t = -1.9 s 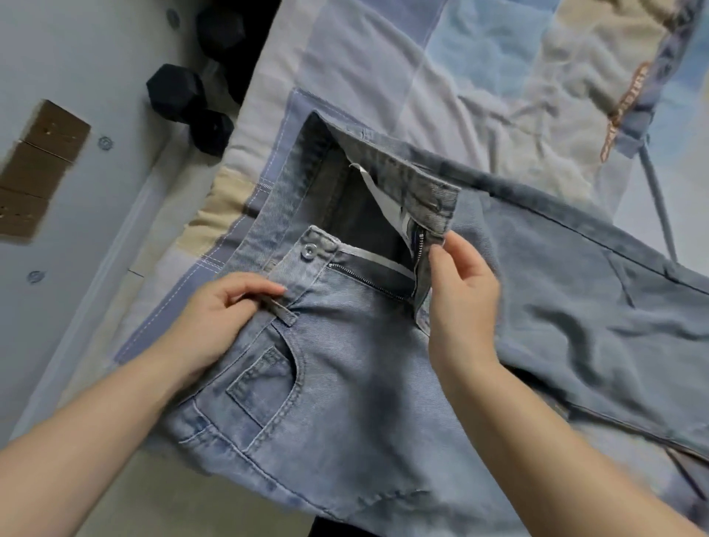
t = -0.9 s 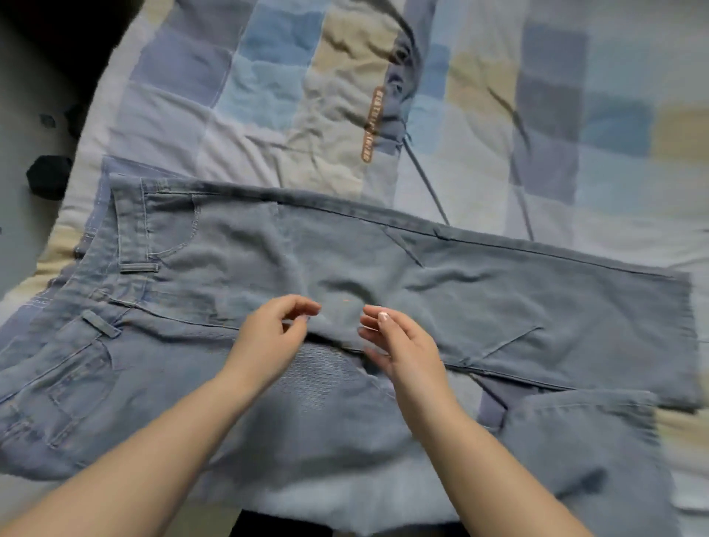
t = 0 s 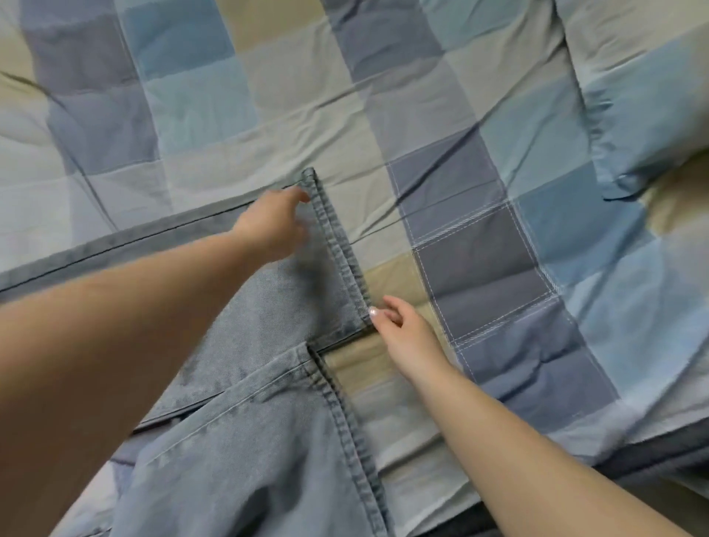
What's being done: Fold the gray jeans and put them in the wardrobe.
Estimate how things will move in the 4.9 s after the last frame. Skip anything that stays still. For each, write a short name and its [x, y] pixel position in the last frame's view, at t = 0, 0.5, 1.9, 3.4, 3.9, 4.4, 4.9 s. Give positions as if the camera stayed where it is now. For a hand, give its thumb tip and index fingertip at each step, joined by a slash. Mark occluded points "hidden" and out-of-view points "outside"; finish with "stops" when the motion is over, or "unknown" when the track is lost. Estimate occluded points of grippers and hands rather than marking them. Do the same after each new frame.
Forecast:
gray jeans: [233, 376] [210, 347] [181, 331] outside outside outside outside
left hand: [294, 220]/[306, 195] [303, 174]/[300, 168] [343, 330]/[344, 330] outside outside outside outside
right hand: [369, 311]/[379, 295] [379, 302]/[382, 307] [436, 503]/outside outside outside outside outside

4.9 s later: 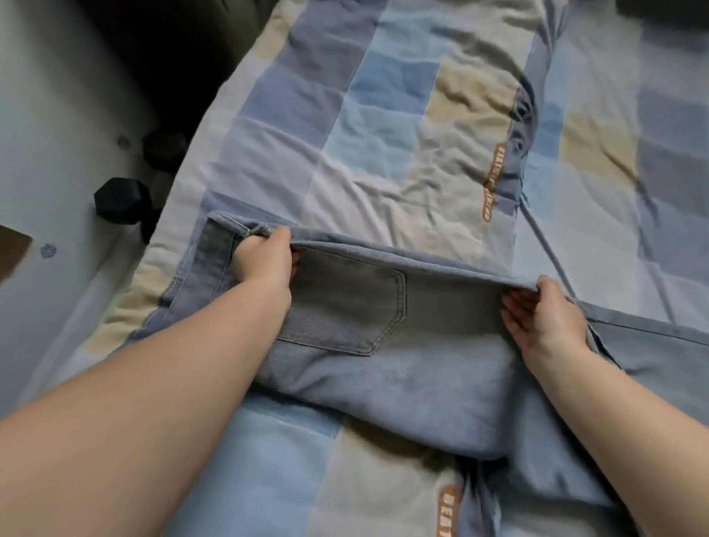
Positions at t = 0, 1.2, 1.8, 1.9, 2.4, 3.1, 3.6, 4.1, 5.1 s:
gray jeans: [454, 354] [556, 374] [665, 439] [651, 440] outside outside [697, 408] [701, 422] [532, 369]
left hand: [283, 232]/[281, 242] [493, 363]/[510, 361] outside outside outside outside [708, 518]/outside outside [466, 415]/[472, 412]
right hand: [537, 278]/[521, 282] [694, 428]/[688, 434] outside outside outside outside outside outside [517, 411]/[516, 419]

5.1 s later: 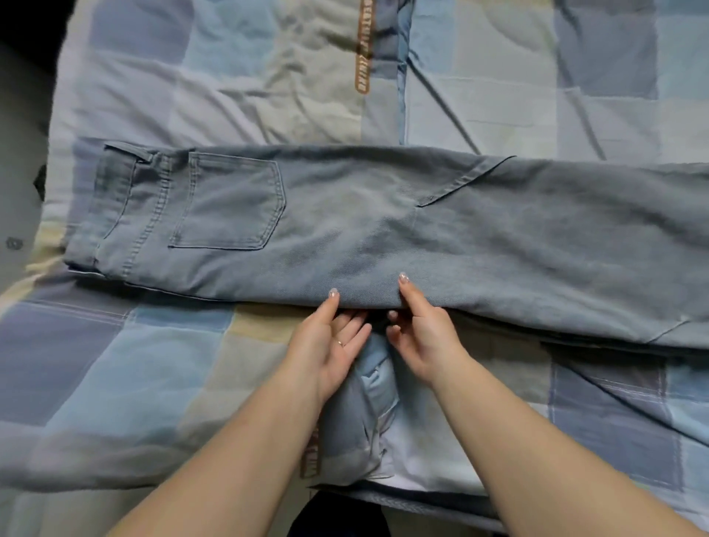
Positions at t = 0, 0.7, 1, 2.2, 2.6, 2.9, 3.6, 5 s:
gray jeans: [421, 238] [372, 242] [370, 255] [315, 261] [374, 198] [480, 196] outside [656, 257]
left hand: [341, 295]/[354, 293] [206, 270]/[211, 268] [199, 274]/[198, 276] [97, 212]/[97, 198] [327, 175]/[330, 123] [576, 255]/[630, 170] outside [451, 320]/[452, 338]
right hand: [392, 279]/[391, 287] [296, 301]/[297, 316] [315, 344]/[312, 356] [262, 211]/[293, 184] [379, 14]/[293, 46] [579, 95]/[548, 136] outside [665, 317]/[661, 337]

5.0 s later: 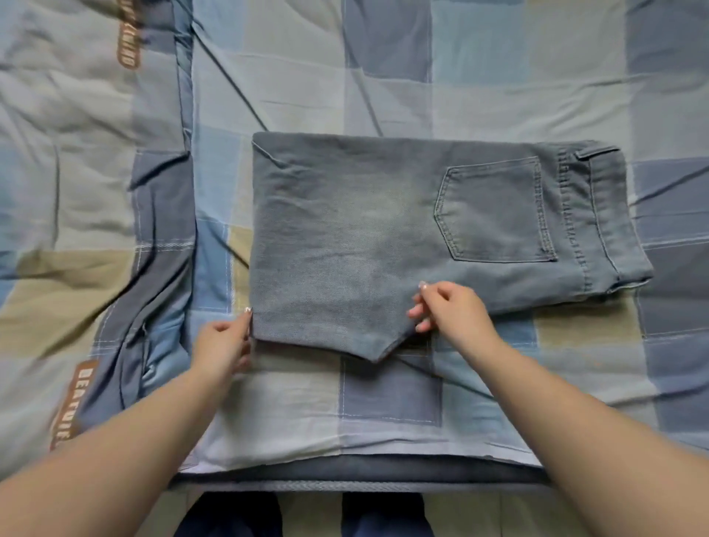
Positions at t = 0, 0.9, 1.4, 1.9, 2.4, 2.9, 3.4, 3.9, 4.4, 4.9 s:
gray jeans: [415, 233] [478, 236] [644, 250] [605, 232] [531, 295] [489, 367] [507, 383] [520, 369] stops
left hand: [250, 307]/[254, 324] [422, 215]/[431, 178] outside [470, 250]/[436, 248] [436, 317]/[421, 311] [419, 319]/[396, 313] [427, 270]/[395, 248] [486, 316]/[477, 259] [468, 296]/[452, 248] [440, 379]/[426, 333]
right hand: [418, 284]/[412, 302] [439, 293]/[442, 276] [496, 307]/[489, 291] [659, 288]/[595, 283] [535, 371]/[528, 374] [594, 391]/[599, 380] [578, 341]/[588, 329] [507, 318]/[522, 278] [519, 317]/[532, 282] [504, 419]/[518, 381]

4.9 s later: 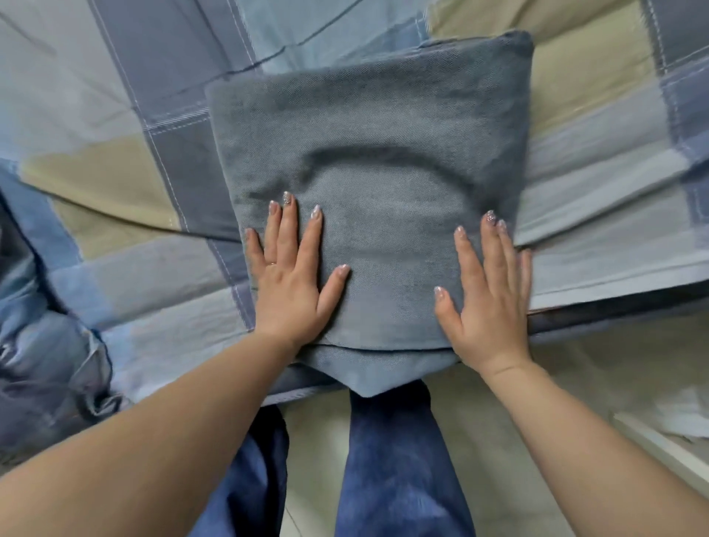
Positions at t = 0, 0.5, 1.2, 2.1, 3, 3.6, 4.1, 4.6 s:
gray jeans: [382, 210] [377, 227] outside hidden hidden hidden outside outside
left hand: [344, 262]/[314, 209] [265, 239]/[249, 224] [198, 342]/[213, 286] unknown
right hand: [438, 285]/[457, 230] [474, 216]/[466, 208] [546, 476]/[542, 433] unknown

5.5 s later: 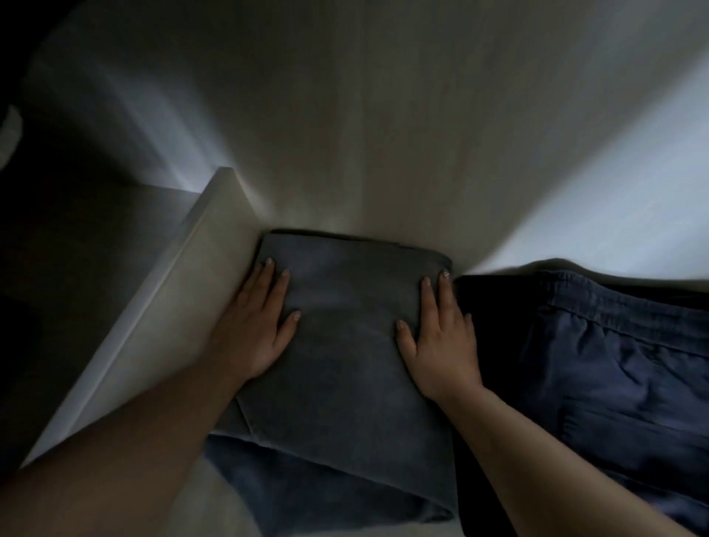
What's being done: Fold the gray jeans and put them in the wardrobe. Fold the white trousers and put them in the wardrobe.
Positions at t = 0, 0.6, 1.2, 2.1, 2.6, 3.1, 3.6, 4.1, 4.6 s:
left hand: [301, 307]/[280, 268] [262, 407]/[242, 369] [258, 502]/[266, 477] unknown
right hand: [399, 318]/[428, 276] [399, 443]/[419, 387] [398, 488]/[389, 441] unknown

